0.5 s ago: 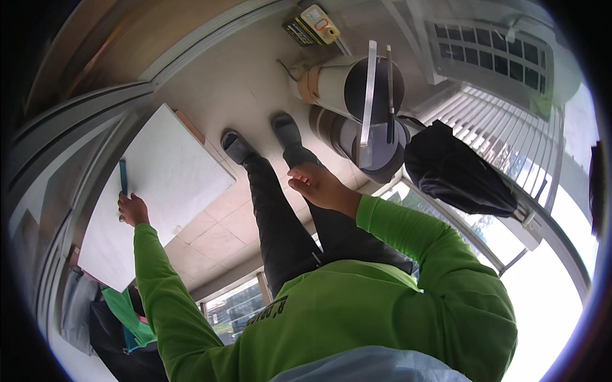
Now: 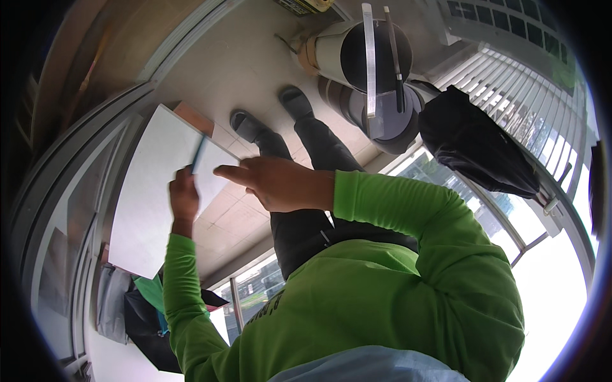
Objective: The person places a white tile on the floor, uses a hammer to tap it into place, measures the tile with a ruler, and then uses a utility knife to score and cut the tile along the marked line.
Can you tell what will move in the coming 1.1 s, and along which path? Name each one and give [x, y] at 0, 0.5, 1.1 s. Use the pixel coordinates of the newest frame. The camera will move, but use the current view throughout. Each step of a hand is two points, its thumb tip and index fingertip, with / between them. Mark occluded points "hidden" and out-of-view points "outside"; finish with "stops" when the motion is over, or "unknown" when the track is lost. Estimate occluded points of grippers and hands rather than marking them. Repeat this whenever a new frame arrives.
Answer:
blue-handled hammer: [195, 162] [339, 110] [364, 46]
left hand: [193, 176]/[190, 167] [339, 134]/[347, 108] [263, 205]/[254, 194]
right hand: [248, 194]/[237, 179] [350, 127]/[356, 118] [363, 67]/[369, 68]

